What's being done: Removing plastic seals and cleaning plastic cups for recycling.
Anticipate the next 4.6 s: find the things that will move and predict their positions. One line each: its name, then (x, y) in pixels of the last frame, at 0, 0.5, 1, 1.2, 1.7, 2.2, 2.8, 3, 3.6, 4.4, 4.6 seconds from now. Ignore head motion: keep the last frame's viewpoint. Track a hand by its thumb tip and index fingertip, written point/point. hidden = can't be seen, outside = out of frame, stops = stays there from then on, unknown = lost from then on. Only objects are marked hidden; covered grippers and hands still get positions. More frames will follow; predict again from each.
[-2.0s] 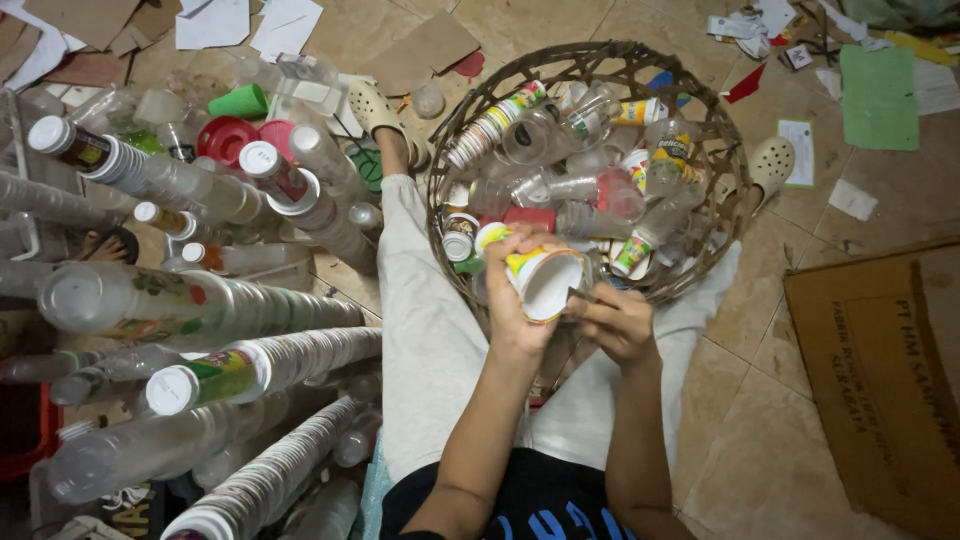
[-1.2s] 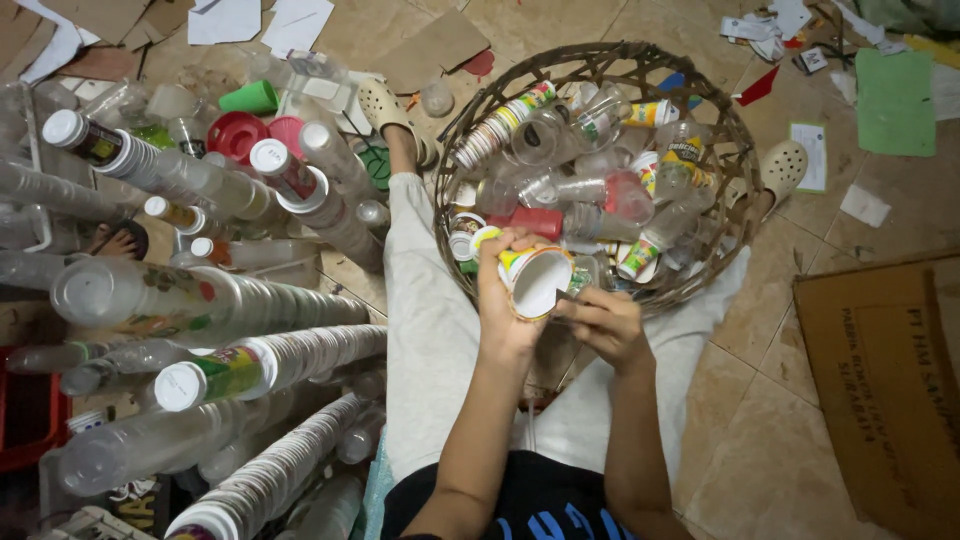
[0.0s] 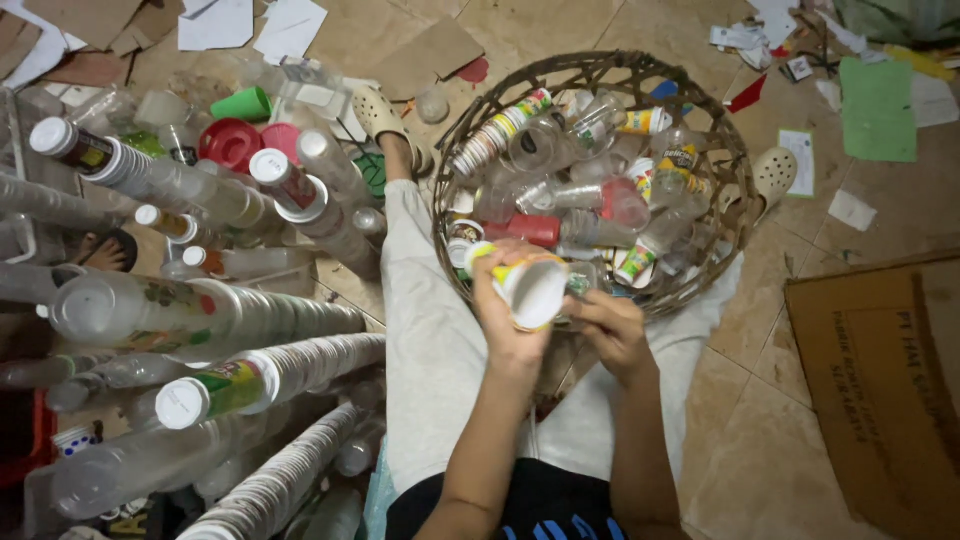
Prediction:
red utility knife: (585, 307) (592, 304) (586, 310) (581, 328) (572, 326) (579, 326) (600, 318) (591, 325) (615, 332) (582, 341) (574, 345)
left hand: (498, 258)/(491, 250) (515, 252)/(515, 245) (507, 253)/(501, 246) (485, 250)/(490, 232) (478, 262)/(496, 223) (499, 256)/(499, 237) (514, 259)/(519, 242) (507, 261)/(509, 246) (493, 255)/(495, 245) (485, 252)/(488, 242) (478, 252)/(486, 242)
right hand: (578, 325)/(561, 307) (581, 320)/(568, 305) (578, 329)/(565, 313) (567, 345)/(557, 336) (560, 345)/(546, 328) (560, 348)/(550, 329) (582, 345)/(572, 322) (576, 350)/(564, 329) (596, 349)/(594, 337) (574, 348)/(560, 298) (571, 348)/(550, 323)

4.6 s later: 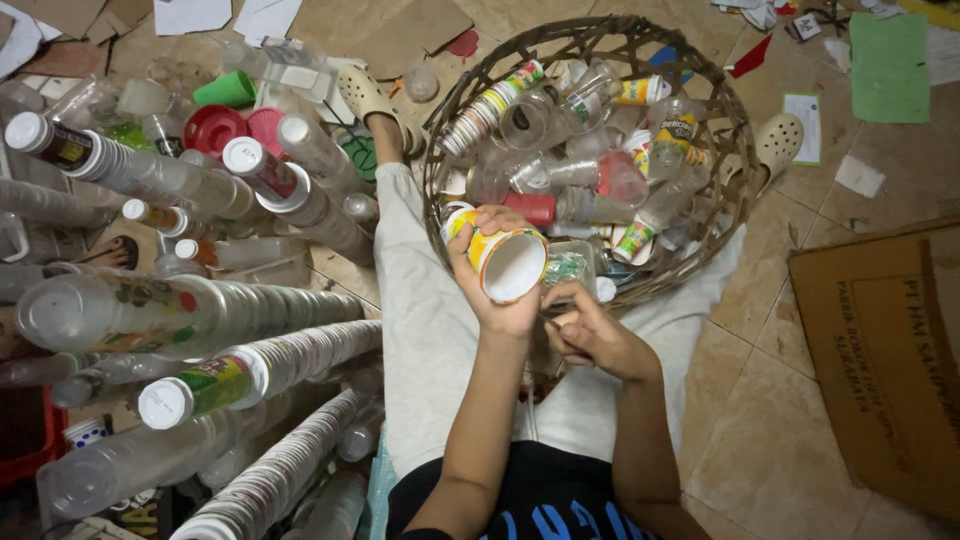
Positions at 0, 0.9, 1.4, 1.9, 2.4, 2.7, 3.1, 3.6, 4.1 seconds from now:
yellow and white plastic cup: (501, 256) (502, 257) (508, 258) (518, 258) (518, 254) (524, 254) (525, 256) (508, 242) (508, 247)
red utility knife: (569, 321) (589, 312) (589, 312) (593, 304) (622, 299) (653, 303) (668, 309) (669, 285) (621, 289)
left hand: (464, 229)/(472, 218) (468, 227)/(476, 211) (476, 231)/(480, 207) (484, 222)/(496, 213) (485, 219)/(497, 214) (494, 220)/(505, 211) (511, 228)/(504, 215) (492, 215)/(486, 206) (473, 214)/(488, 207)
right hand: (565, 324)/(543, 299) (581, 314)/(573, 301) (578, 315)/(579, 304) (578, 312)/(571, 293) (625, 300)/(625, 255) (721, 294)/(702, 267) (742, 300)/(734, 269) (738, 284)/(657, 301) (651, 272)/(600, 294)

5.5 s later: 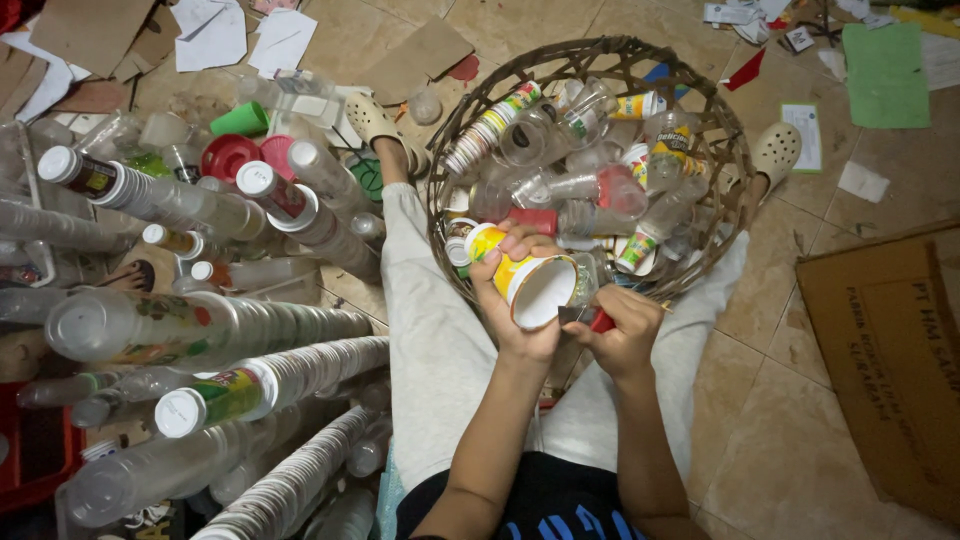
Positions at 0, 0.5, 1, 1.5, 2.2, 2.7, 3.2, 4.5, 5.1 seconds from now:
yellow and white plastic cup: (523, 278) (529, 276) (522, 279) (520, 283) (527, 275) (535, 276) (544, 278) stops
red utility knife: (597, 318) (595, 315) (592, 318) (587, 317) (607, 304) (606, 310) (608, 305) (611, 304) (621, 306)
left hand: (493, 257)/(494, 231) (499, 258)/(499, 231) (490, 256)/(492, 237) (488, 264)/(485, 240) (505, 253)/(501, 234) (508, 252)/(505, 232) (522, 251)/(524, 232) (528, 246)/(532, 239) (536, 243)/(538, 233)
right hand: (559, 329)/(593, 316) (560, 325)/(595, 315) (555, 325)/(596, 321) (551, 322)/(588, 323) (570, 308)/(604, 312) (569, 318)/(603, 314) (571, 307)/(608, 311) (570, 308)/(613, 308) (581, 311)/(623, 309)

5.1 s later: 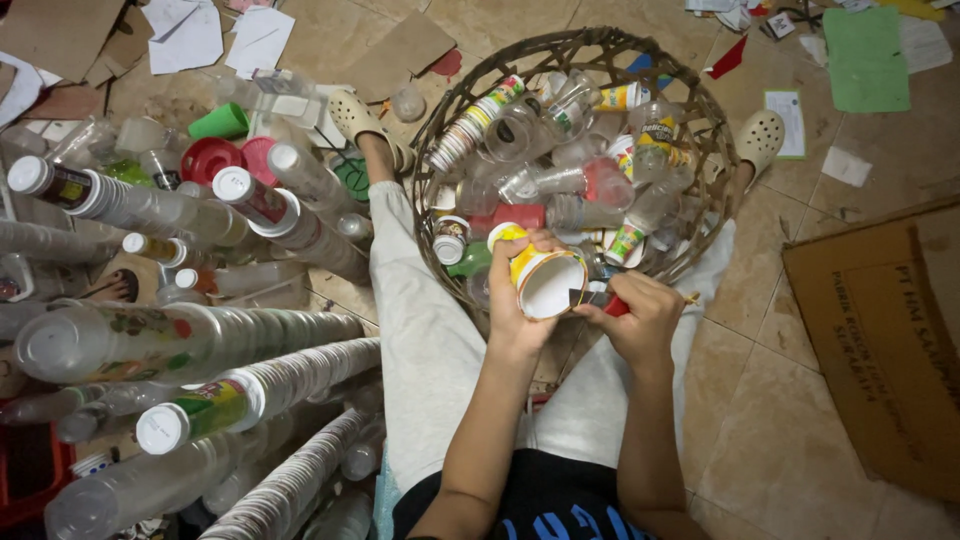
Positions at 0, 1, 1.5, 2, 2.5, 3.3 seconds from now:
yellow and white plastic cup: (538, 273) (513, 269) (523, 265) (529, 262) (512, 253) (557, 220)
red utility knife: (612, 303) (608, 305) (610, 297) (593, 301) (601, 265) hidden
left hand: (524, 242)/(526, 232) (492, 247)/(490, 231) (510, 241)/(503, 227) (516, 234)/(517, 233) (483, 220)/(492, 224) (516, 193)/(552, 178)
right hand: (572, 310)/(614, 305) (561, 302)/(570, 270) (580, 277)/(583, 276) (578, 273)/(582, 270) (579, 274)/(593, 273) (579, 267)/(594, 229)

